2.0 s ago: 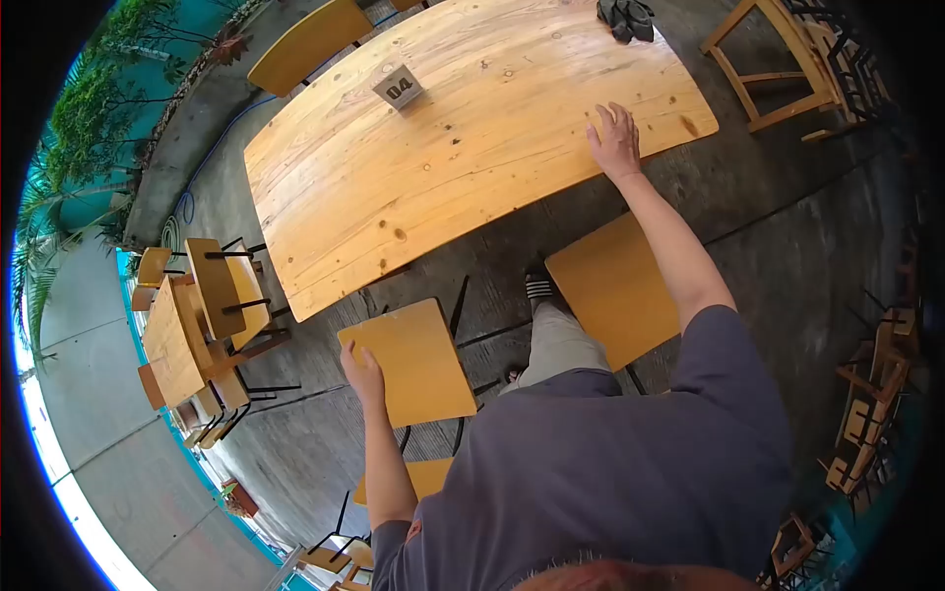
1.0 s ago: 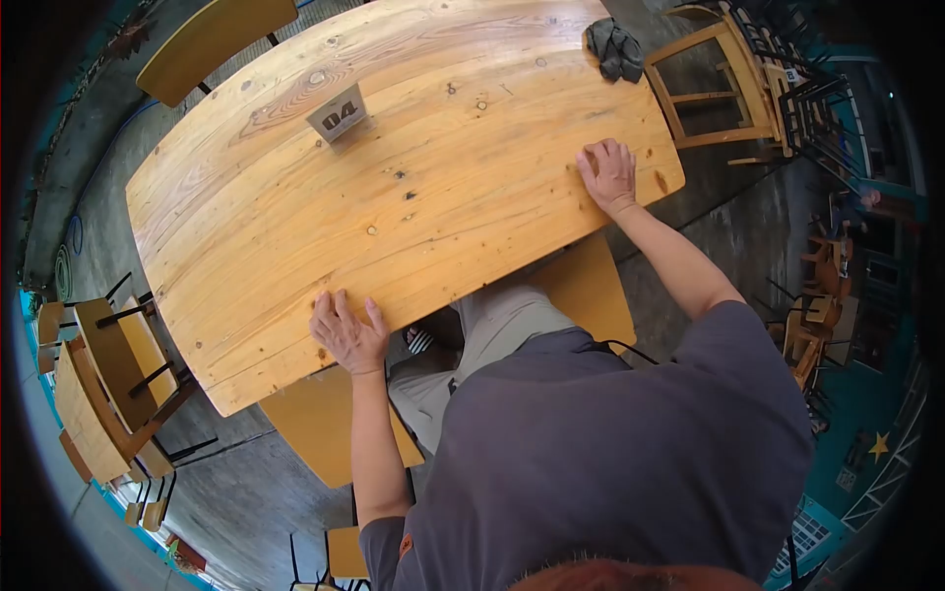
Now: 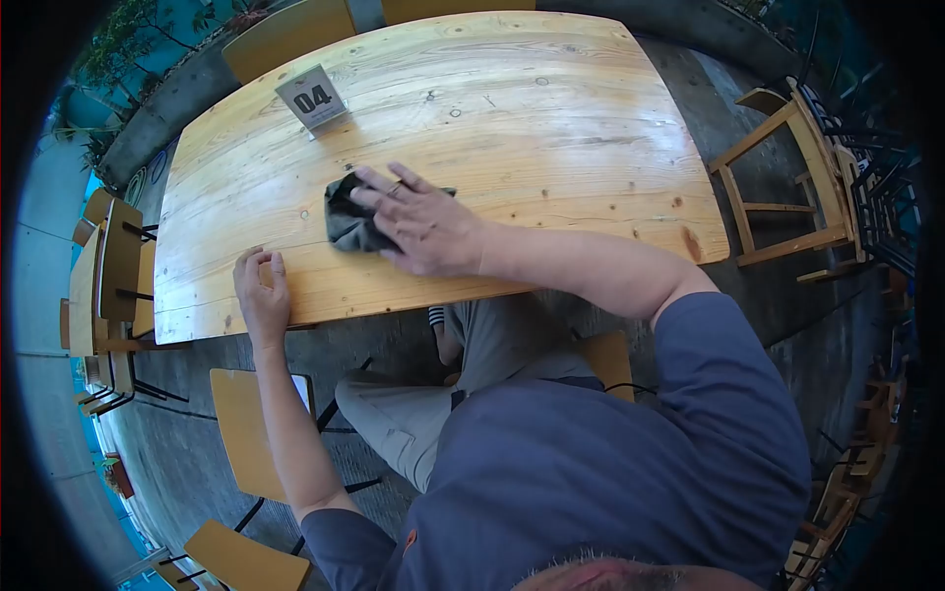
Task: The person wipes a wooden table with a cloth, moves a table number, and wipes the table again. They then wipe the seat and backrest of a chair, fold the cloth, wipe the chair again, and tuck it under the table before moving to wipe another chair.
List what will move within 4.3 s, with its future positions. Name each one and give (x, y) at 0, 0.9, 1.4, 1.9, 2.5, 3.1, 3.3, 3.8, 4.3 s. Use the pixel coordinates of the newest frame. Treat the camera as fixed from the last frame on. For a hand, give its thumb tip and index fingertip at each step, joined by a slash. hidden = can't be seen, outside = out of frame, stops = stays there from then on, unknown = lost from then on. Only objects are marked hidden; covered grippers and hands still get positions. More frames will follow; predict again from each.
dark gray cloth: (362, 211) (485, 122) (399, 205) (681, 167) (664, 215) (638, 82) (502, 52) (541, 122) (274, 240)
left hand: (275, 257)/(269, 258) (277, 260)/(271, 261) (279, 258)/(272, 258) (278, 256)/(271, 257) (277, 261)/(270, 258) (275, 256)/(268, 256) (272, 259)/(266, 259) (276, 261)/(269, 262) (259, 263)/(251, 253)
right hand: (385, 255)/(385, 219) (493, 160)/(486, 134) (401, 275)/(391, 245) (658, 180)/(664, 163) (644, 257)/(650, 222) (614, 77)/(628, 63) (474, 58)/(488, 39) (536, 141)/(536, 110) (275, 295)/(265, 266)

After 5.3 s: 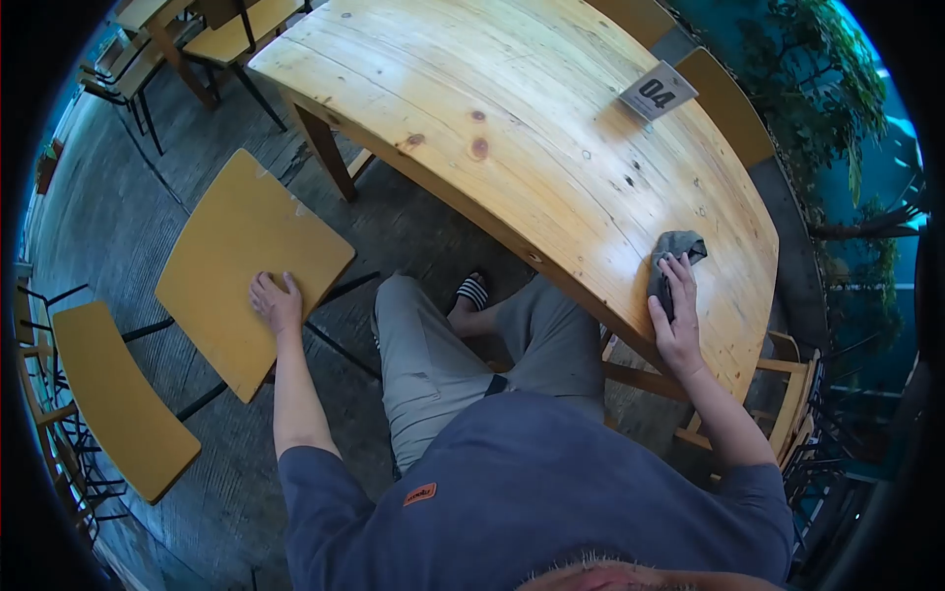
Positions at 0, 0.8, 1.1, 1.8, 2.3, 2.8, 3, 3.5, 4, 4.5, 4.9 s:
dark gray cloth: (675, 260) (303, 32) (552, 117) outside (402, 47) outside outside (322, 32) (526, 109) (764, 308) (764, 307)
left hand: (282, 275)/(266, 276) (283, 272)/(264, 272) (283, 274)/(264, 272) (282, 269)/(262, 271) (283, 271)/(264, 270) (283, 270)/(264, 270) (284, 270)/(264, 270) (285, 270)/(266, 269) (287, 262)/(267, 264) (484, 49)/(480, 56) (660, 73)/(654, 66)
right hand: (654, 301)/(664, 263) (285, 63)/(295, 41) (539, 156)/(547, 122) (371, 4)/outside (388, 95)/(390, 69) (482, 0)/outside outside (309, 71)/(313, 50) (510, 155)/(513, 128) (751, 309)/(762, 302) (754, 312)/(766, 304)

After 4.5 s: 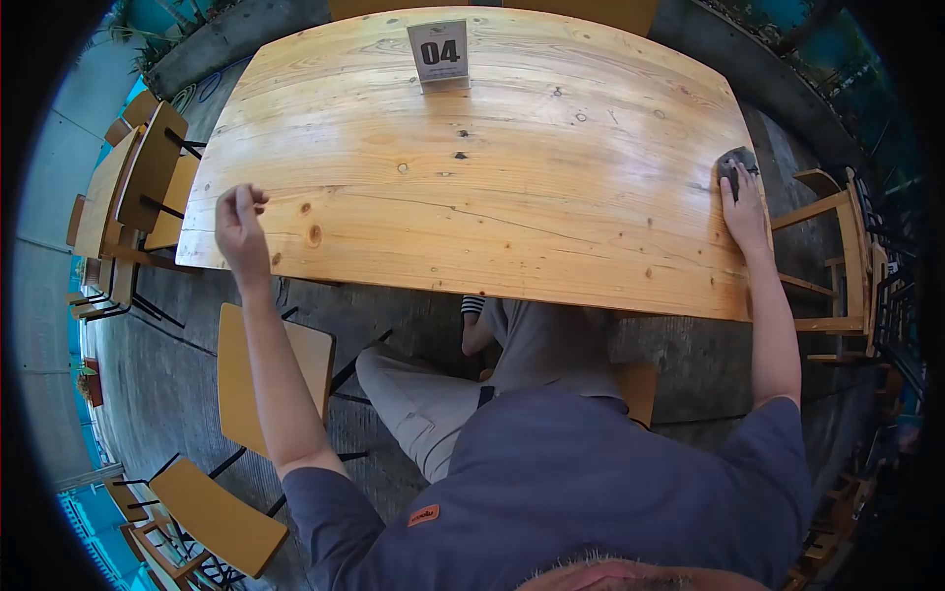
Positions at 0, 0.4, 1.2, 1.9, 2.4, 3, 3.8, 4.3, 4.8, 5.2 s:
dark gray cloth: (735, 167) (736, 165) (365, 59) (753, 172) (755, 236) (498, 214) (516, 261) (223, 273) (204, 279) (349, 292)
table number 04 sign: (439, 52) (439, 50) (286, 166) (519, 63) (530, 80) stops
left hand: (244, 187)/(253, 186) (420, 36)/(419, 31) (245, 180)/(244, 157) (494, 50)/(495, 42) (511, 84)/(494, 69) (387, 251)/(373, 214) (291, 386)/(276, 394) (295, 395)/(277, 403) stops
right hand: (719, 178)/(731, 162) (726, 179)/(738, 161) (340, 96)/(348, 74) (742, 181)/(754, 171) (740, 260)/(748, 237) (485, 274)/(484, 229) (556, 312)/(502, 290) (250, 280)/(219, 284) (242, 277)/(222, 275) (404, 304)/(370, 292)

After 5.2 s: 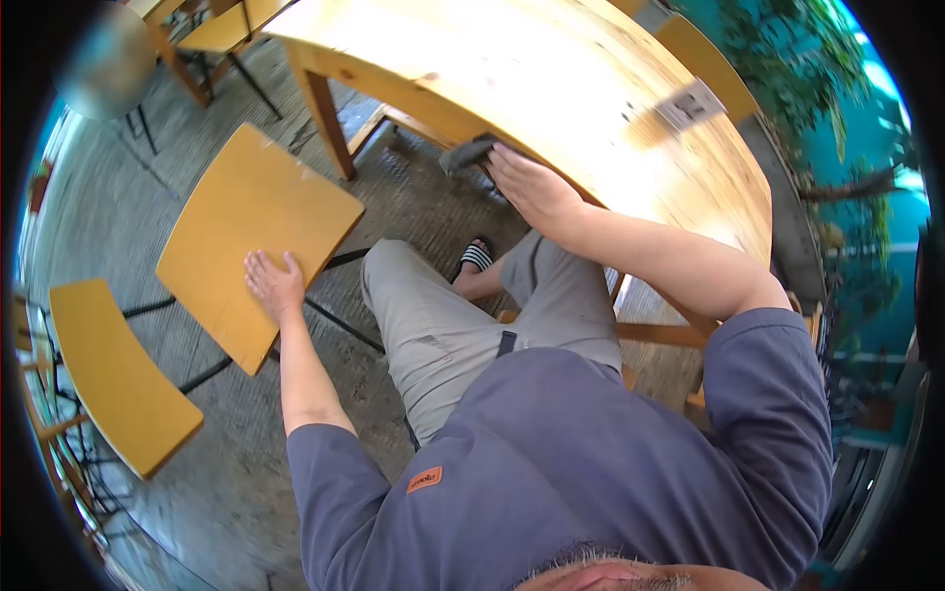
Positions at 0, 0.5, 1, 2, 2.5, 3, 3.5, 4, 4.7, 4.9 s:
dark gray cloth: (472, 155) (690, 333) (758, 369) (755, 191) (760, 205) (750, 225) (631, 167) (535, 89) (539, 96) (543, 95)
yellow chair with black legs: (257, 239) (257, 239) (257, 239) (257, 239) (257, 239) (257, 239) (257, 239) (219, 278) (217, 323) (217, 323)
left hand: (287, 255)/(259, 250) (283, 232)/(266, 238) (541, 82)/(535, 73) (632, 166)/(632, 119) (632, 168)/(623, 121) (632, 160)/(620, 146) (339, 240)/(335, 233) (125, 463)/(115, 480) unknown
right hand: (523, 195)/(494, 167) (695, 355)/(693, 345) (776, 373)/(775, 361) (768, 178)/(768, 188) (766, 190)/(768, 188) (734, 222)/(735, 217) (613, 188)/(605, 148) (473, 82)/(480, 56) (483, 88)/(490, 64) (484, 92)/(489, 66)

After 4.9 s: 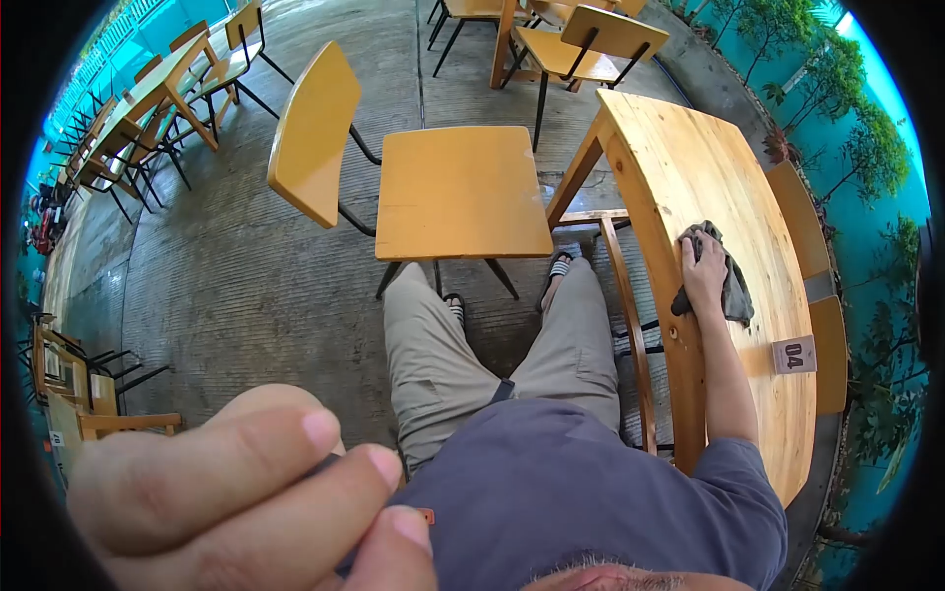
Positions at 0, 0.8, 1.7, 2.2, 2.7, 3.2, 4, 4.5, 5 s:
dark gray cloth: (715, 272) (587, 165) (423, 195) (509, 157) (407, 153) (458, 170) (454, 185) (542, 221) (548, 240)
left hand: outside (301, 166)/(281, 173) (378, 220)/(381, 243) (380, 218)/(381, 241) (379, 217)/(382, 241) (381, 216)/(381, 239) (380, 216)/(380, 239) (268, 197)/(281, 182) (306, 190)/(294, 174)
right hand: (687, 243)/(699, 232) (581, 140)/(580, 138) (407, 216)/(411, 192) (494, 169)/(501, 150) (402, 171)/(399, 150) (446, 191)/(449, 169) (448, 208)/(447, 187) (530, 236)/(546, 218) (537, 238)/(550, 234)

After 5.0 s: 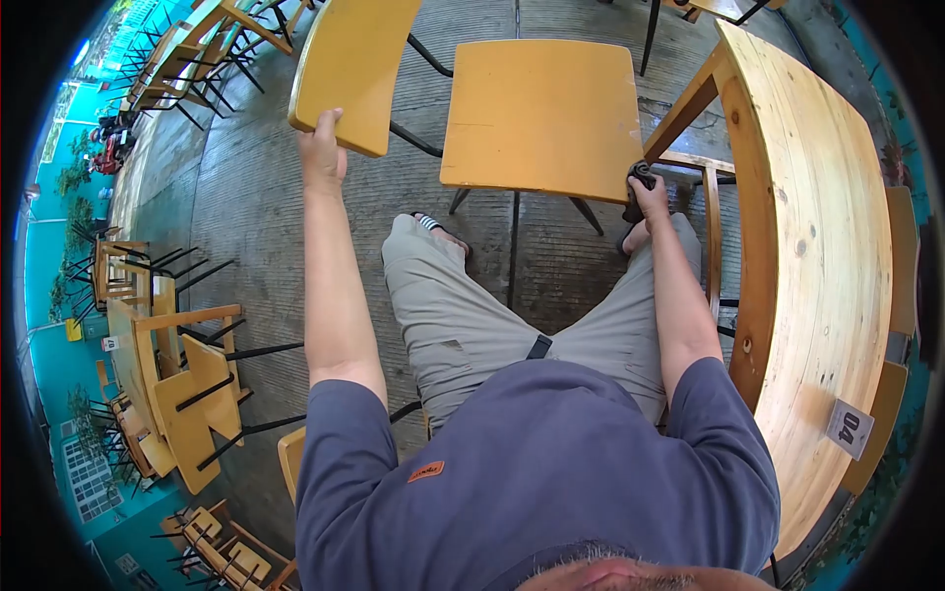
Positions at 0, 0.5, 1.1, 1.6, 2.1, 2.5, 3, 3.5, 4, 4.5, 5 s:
dark gray cloth: (639, 180) (649, 186) (462, 168) (465, 172) (467, 77) (571, 67) (464, 142) (635, 166) (618, 177) (617, 90) (452, 132)
yellow chair with black legs: (542, 117) (539, 140) (540, 137) (537, 133) (533, 130) (536, 134) (546, 136) (544, 140) (544, 138) stops
left hand: (335, 106)/(324, 88) (264, 112)/(267, 87) (338, 72)/(291, 51) (328, 71)/(289, 59) (333, 73)/(309, 53) (331, 73)/(313, 56) (333, 71)/(312, 55) (338, 73)/(309, 54) (336, 75)/(309, 57) (343, 75)/(321, 48) (344, 71)/(318, 49)
right hand: (627, 176)/(643, 174) (625, 199)/(636, 179) (453, 209)/(446, 180) (456, 216)/(448, 185) (454, 103)/(449, 77) (552, 72)/(559, 50) (459, 181)/(450, 156) (609, 183)/(622, 161) (595, 190)/(613, 171) (598, 93)/(617, 77) (444, 154)/(435, 136)

